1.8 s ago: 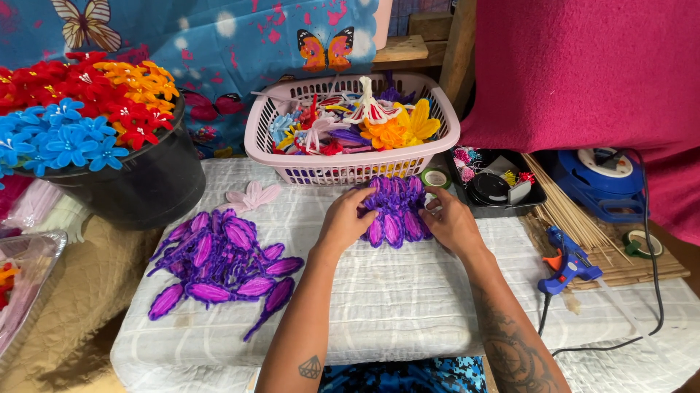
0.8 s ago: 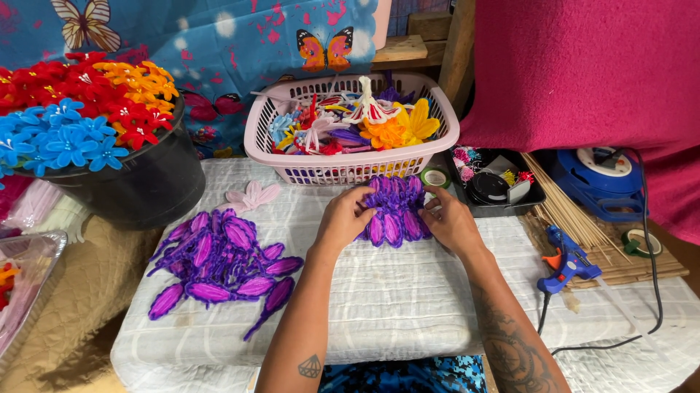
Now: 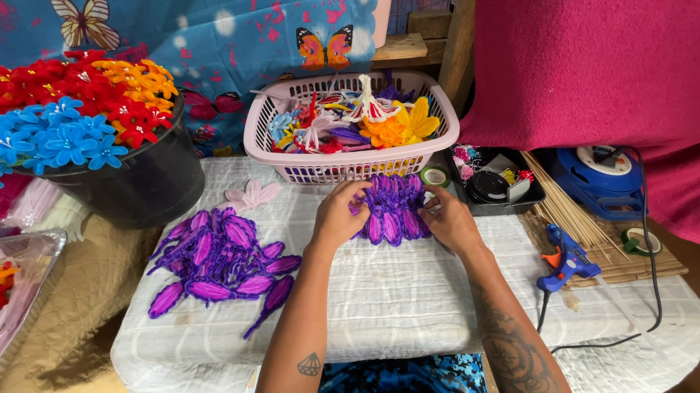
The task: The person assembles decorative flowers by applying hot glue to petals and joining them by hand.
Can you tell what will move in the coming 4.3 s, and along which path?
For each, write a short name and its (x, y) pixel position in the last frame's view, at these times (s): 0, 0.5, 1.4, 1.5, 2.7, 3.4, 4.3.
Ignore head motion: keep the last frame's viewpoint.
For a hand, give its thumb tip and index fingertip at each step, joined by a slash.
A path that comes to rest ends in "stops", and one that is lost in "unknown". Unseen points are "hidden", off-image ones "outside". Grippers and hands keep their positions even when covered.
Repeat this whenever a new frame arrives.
left hand: (366, 209)/(371, 187) (371, 215)/(370, 187) (377, 216)/(370, 199) (379, 217)/(374, 197) (388, 214)/(372, 178) (406, 215)/(405, 214) (381, 192)/(388, 202)
right hand: (421, 212)/(424, 189) (421, 211)/(426, 189) (423, 213)/(428, 192) (423, 214)/(426, 191) (428, 202)/(429, 184) (411, 221)/(404, 218) (440, 200)/(433, 157)

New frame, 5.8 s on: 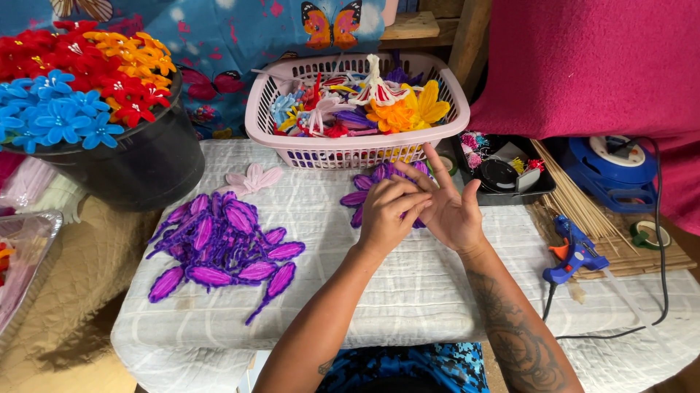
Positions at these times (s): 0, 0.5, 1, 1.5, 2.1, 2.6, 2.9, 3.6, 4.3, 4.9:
left hand: (430, 199)/(431, 197) (398, 188)/(402, 194) (342, 159)/(333, 159) (344, 159)/(349, 169) (415, 191)/(417, 187) (417, 200)/(414, 193) (379, 174)/(381, 174) (434, 210)/(435, 200) (424, 200)/(423, 198) (253, 101)/(252, 134)
right hand: (482, 183)/(426, 146) (489, 177)/(433, 142) (552, 170)/(507, 137) (558, 170)/(524, 131) (528, 181)/(450, 146) (514, 178)/(435, 152) (525, 177)/(446, 148) (521, 181)/(440, 148) (520, 175)/(447, 146) (495, 160)/(490, 156)

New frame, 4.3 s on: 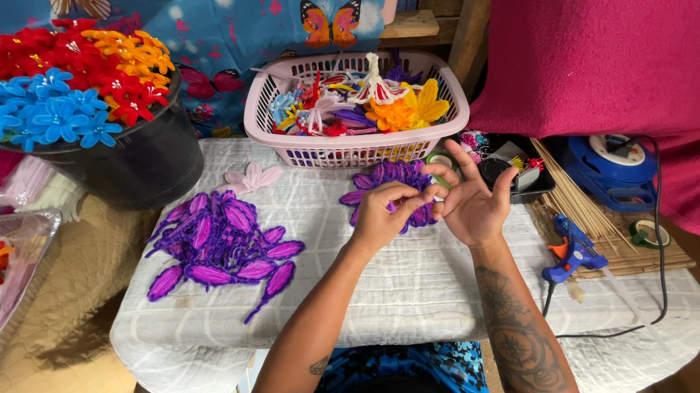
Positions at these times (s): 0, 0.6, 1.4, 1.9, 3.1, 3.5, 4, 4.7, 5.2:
left hand: (424, 197)/(422, 195) (253, 99)/(251, 132) (235, 150)/(246, 154) (368, 197)/(381, 195) (379, 201)/(388, 192) (372, 195)/(371, 187) (375, 201)/(369, 199) (376, 197)/(374, 191) (379, 199)/(377, 194)
right hand: (520, 173)/(447, 144) (495, 158)/(489, 154) (443, 169)/(446, 179) (385, 213)/(385, 193) (413, 191)/(414, 194) (497, 151)/(495, 168) (534, 174)/(534, 173) (450, 190)/(461, 183) (416, 190)/(416, 176)

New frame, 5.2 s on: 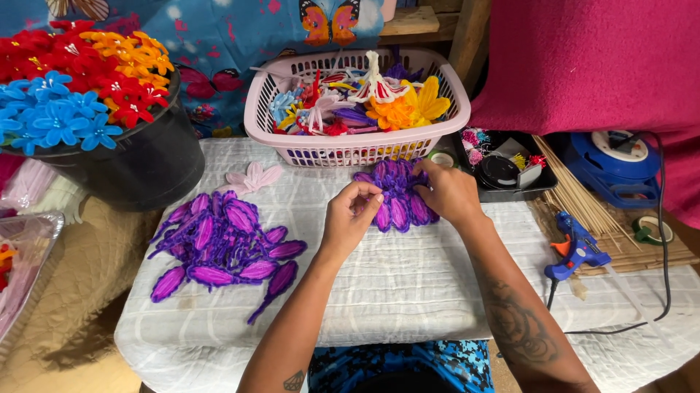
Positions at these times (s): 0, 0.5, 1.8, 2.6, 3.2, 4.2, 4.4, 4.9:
left hand: (380, 197)/(379, 192) (378, 195)/(378, 191) (436, 192)/(433, 176) (394, 171)/(386, 170) (414, 188)/(409, 183) (400, 171)/(408, 180) (401, 171)/(409, 177) (405, 176)/(408, 176)
right hand: (418, 188)/(418, 173) (439, 164)/(442, 162) (430, 183)/(431, 165) (473, 153)/(439, 156) (445, 171)/(435, 160) (444, 163)/(436, 167) (427, 175)/(428, 169) (437, 170)/(435, 170)

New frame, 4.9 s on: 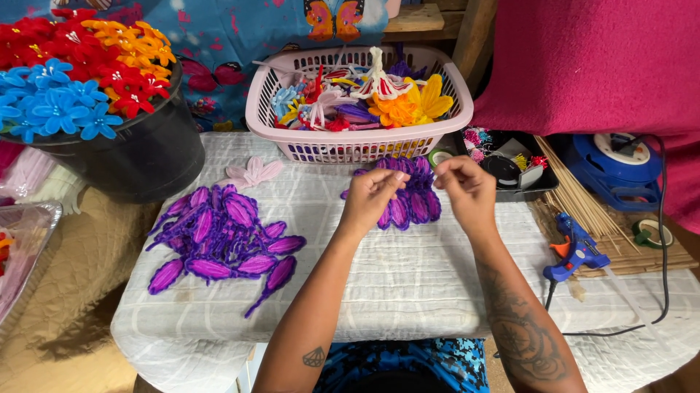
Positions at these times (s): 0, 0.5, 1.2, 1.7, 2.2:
left hand: (406, 174)/(409, 174) (407, 179)/(411, 181) (406, 175)/(410, 177) (412, 184)/(413, 181) (415, 188)/(415, 184)
right hand: (438, 169)/(436, 169) (412, 189)/(417, 180) (428, 176)/(428, 177) (414, 185)/(415, 178) (420, 186)/(421, 183)

